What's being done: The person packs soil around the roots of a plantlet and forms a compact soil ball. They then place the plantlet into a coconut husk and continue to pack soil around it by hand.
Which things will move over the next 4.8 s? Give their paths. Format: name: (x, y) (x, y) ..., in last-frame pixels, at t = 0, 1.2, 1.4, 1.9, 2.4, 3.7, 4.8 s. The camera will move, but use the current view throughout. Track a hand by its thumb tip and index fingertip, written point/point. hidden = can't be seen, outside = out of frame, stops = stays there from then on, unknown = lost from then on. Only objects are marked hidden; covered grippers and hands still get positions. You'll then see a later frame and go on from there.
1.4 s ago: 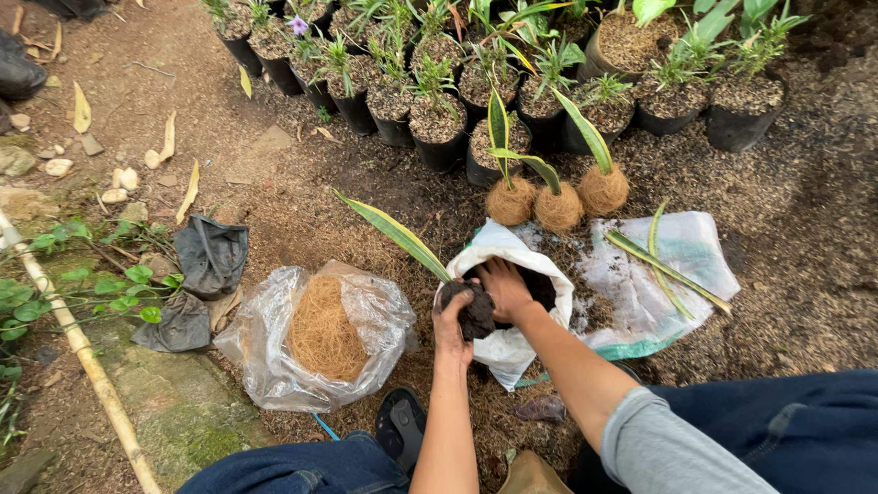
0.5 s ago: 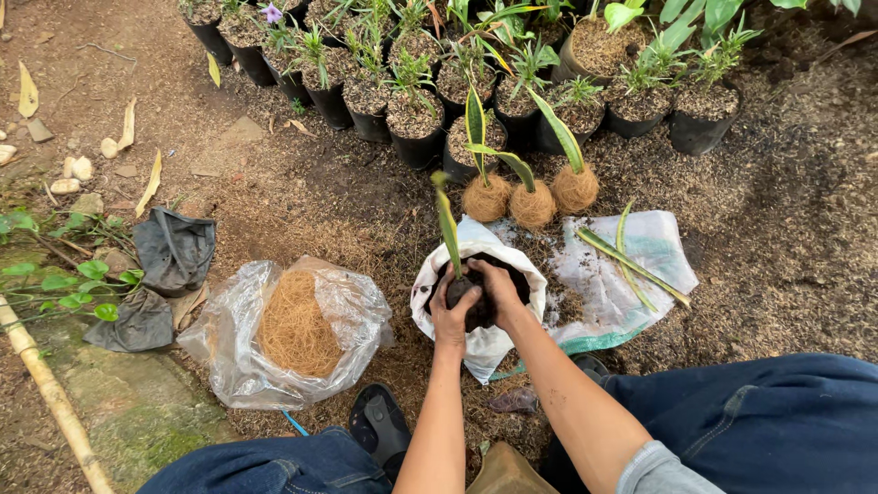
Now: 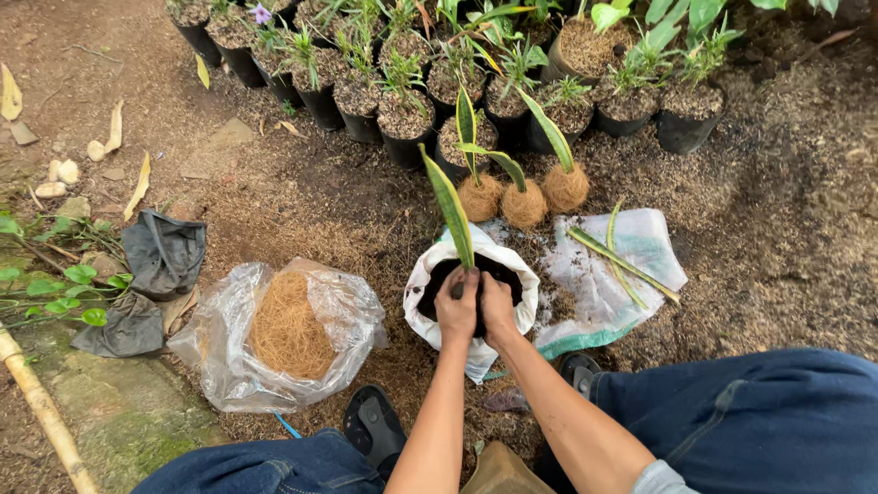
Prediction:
snake plant leaf with dark soil ball: (473, 285) (470, 317) (482, 317) (490, 313) (490, 310) (492, 310) (512, 300)
left hand: (474, 272)/(467, 267) (461, 292)/(465, 287) (477, 293)/(475, 286) (484, 284)/(482, 275) (469, 273)/(486, 261) (491, 288)/(492, 280) (482, 272)/(497, 266)
right hand: (485, 272)/(470, 284) (528, 273)/(498, 277) (499, 283)/(483, 276) (508, 274)/(479, 269) (505, 287)/(497, 265) (515, 276)/(496, 254) (560, 259)/(515, 251)

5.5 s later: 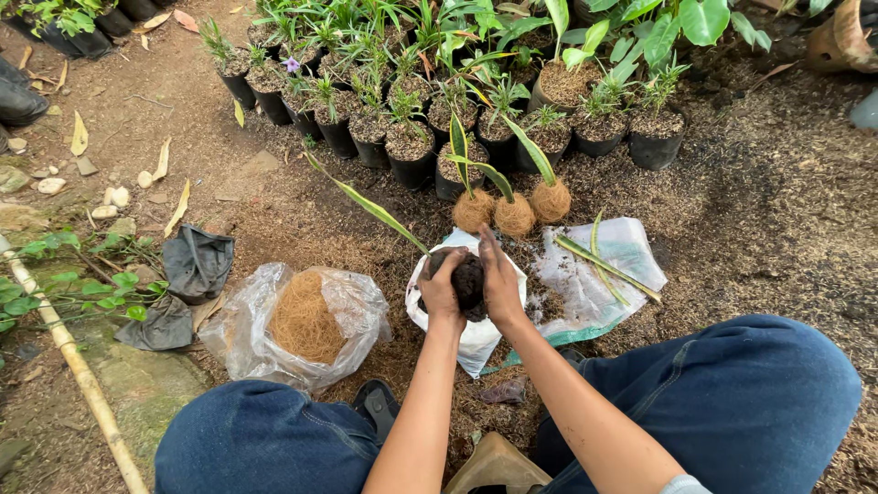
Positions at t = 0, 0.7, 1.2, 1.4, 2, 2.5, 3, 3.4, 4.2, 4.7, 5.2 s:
snake plant leaf with dark soil ball: (466, 280) (466, 275) (483, 262) (492, 258) (487, 272) (473, 274) (466, 266) (481, 265) (489, 266) (482, 268) (493, 261)
left hand: (458, 253)/(457, 250) (477, 263)/(478, 262) (451, 244)/(475, 235) (446, 242)/(454, 228) (481, 254)/(469, 217) (479, 255)/(476, 247) (456, 233)/(456, 237) (457, 233)/(465, 221) (467, 242)/(473, 240) (461, 241)/(465, 241) (469, 239)/(474, 218)
right hand: (488, 245)/(485, 227) (489, 238)/(462, 236) (508, 237)/(493, 238) (521, 236)/(503, 232) (515, 235)/(487, 234) (507, 251)/(502, 228) (498, 245)/(475, 233) (516, 236)/(473, 233) (519, 236)/(485, 226) (505, 241)/(477, 232) (515, 239)/(493, 227)

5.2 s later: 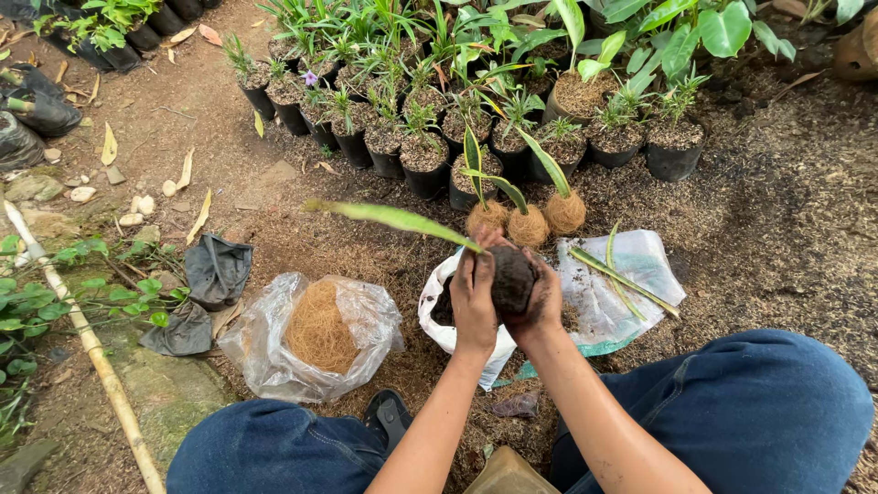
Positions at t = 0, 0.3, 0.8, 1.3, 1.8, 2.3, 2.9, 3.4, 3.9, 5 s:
snake plant leaf with dark soil ball: (509, 279) (512, 287) (502, 279) (490, 279) (502, 287) (506, 291) (503, 285) (492, 281) (500, 298) (499, 285)
left hand: (485, 257)/(490, 235) (492, 262)/(506, 250) (492, 259)/(489, 244) (514, 276)/(502, 256) (471, 266)/(480, 233) (489, 271)/(499, 249) (517, 282)/(507, 237) (515, 278)/(511, 256) (432, 250)/(441, 220) (513, 280)/(508, 263)
right hand: (532, 255)/(509, 243) (524, 266)/(493, 250) (522, 261)/(500, 255) (519, 258)/(496, 255) (523, 253)/(496, 246) (518, 265)/(505, 264) (536, 261)/(520, 236) (522, 248)/(512, 231) (507, 262)/(502, 260) (537, 252)/(513, 234)

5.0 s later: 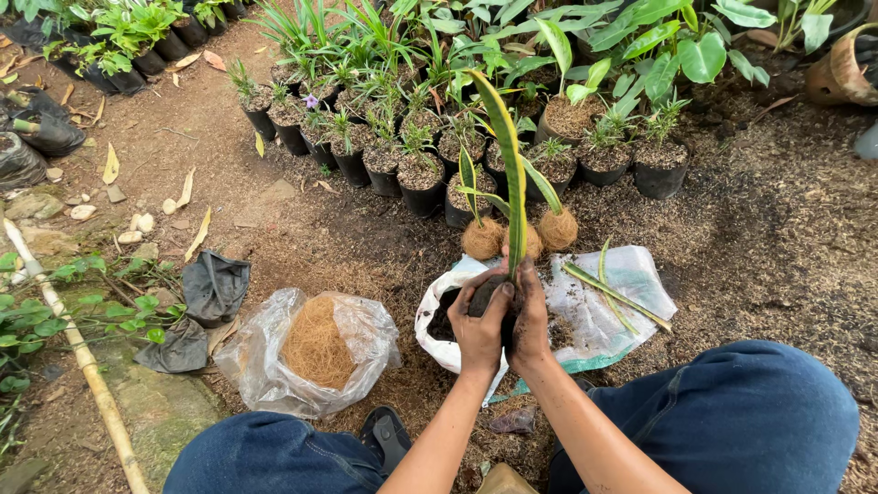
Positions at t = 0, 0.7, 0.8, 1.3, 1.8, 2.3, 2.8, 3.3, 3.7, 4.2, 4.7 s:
snake plant leaf with dark soil ball: (494, 295) (506, 294) (512, 298) (503, 308) (495, 303) (498, 306) (499, 301) (501, 293) (501, 298) stops
left hand: (507, 290)/(501, 274) (523, 286)/(490, 241) (546, 333)/(505, 241) (519, 357)/(506, 251) (510, 334)/(499, 261) (506, 347)/(505, 275) (514, 354)/(503, 258) (515, 349)/(500, 248) (524, 346)/(507, 264) (518, 343)/(512, 271) (517, 337)/(509, 274)
right hand: (529, 263)/(506, 246) (521, 260)/(508, 262) (530, 258)/(511, 260) (512, 258)/(490, 266) (494, 297)/(485, 268) (489, 318)/(482, 289) (503, 313)/(496, 279) (492, 300)/(485, 278) (493, 306)/(490, 282) (492, 303)/(487, 286) (484, 319)/(480, 294)

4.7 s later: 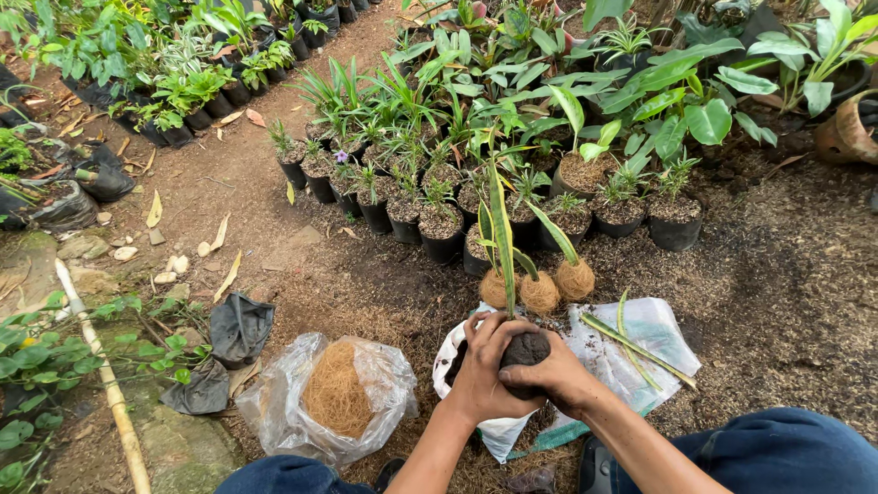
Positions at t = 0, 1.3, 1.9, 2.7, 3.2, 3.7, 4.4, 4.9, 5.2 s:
left hand: (540, 396)/(532, 332) (564, 401)/(540, 315) (546, 401)/(543, 340) (545, 402)/(540, 335) (543, 399)/(537, 330) (543, 406)/(540, 336) (549, 409)/(544, 327) (546, 399)/(545, 340) (547, 389)/(556, 341)
right hand: (507, 375)/(503, 349) (539, 338)/(526, 315) (512, 358)/(511, 339) (514, 356)/(511, 336) (530, 355)/(522, 325) (512, 363)/(511, 343) (515, 363)/(515, 333) (517, 366)/(513, 336) (534, 366)/(522, 321)

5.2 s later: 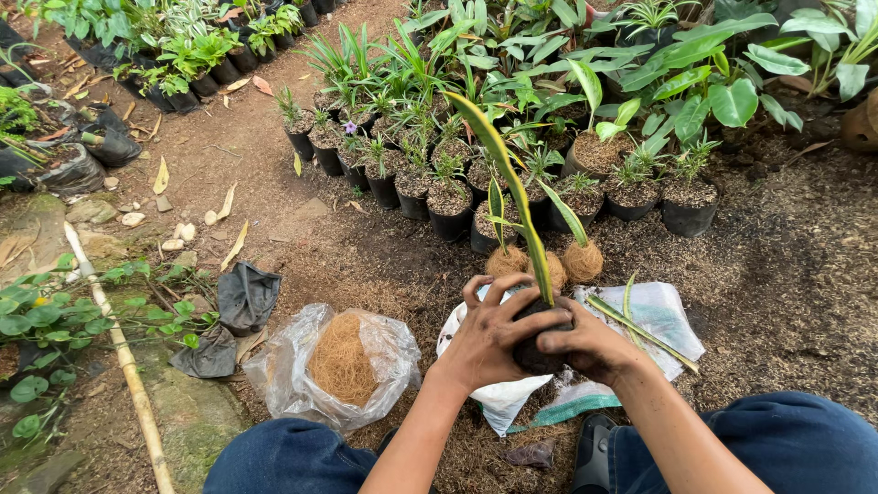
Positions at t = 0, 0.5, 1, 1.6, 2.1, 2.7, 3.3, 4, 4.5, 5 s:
left hand: (554, 364)/(566, 316) (550, 373)/(562, 324) (547, 377)/(556, 321) (541, 372)/(547, 316) (560, 393)/(552, 306) (551, 379)/(554, 319) (554, 376)/(555, 304) (546, 388)/(548, 314) (551, 391)/(566, 307) (565, 398)/(512, 265)
right hand: (541, 341)/(531, 297) (526, 350)/(518, 306) (520, 346)/(511, 305) (521, 334)/(527, 277) (522, 327)/(521, 299) (527, 326)/(515, 301) (529, 324)/(523, 298) (521, 336)/(515, 312) (548, 312)/(529, 297) (543, 310)/(527, 299)

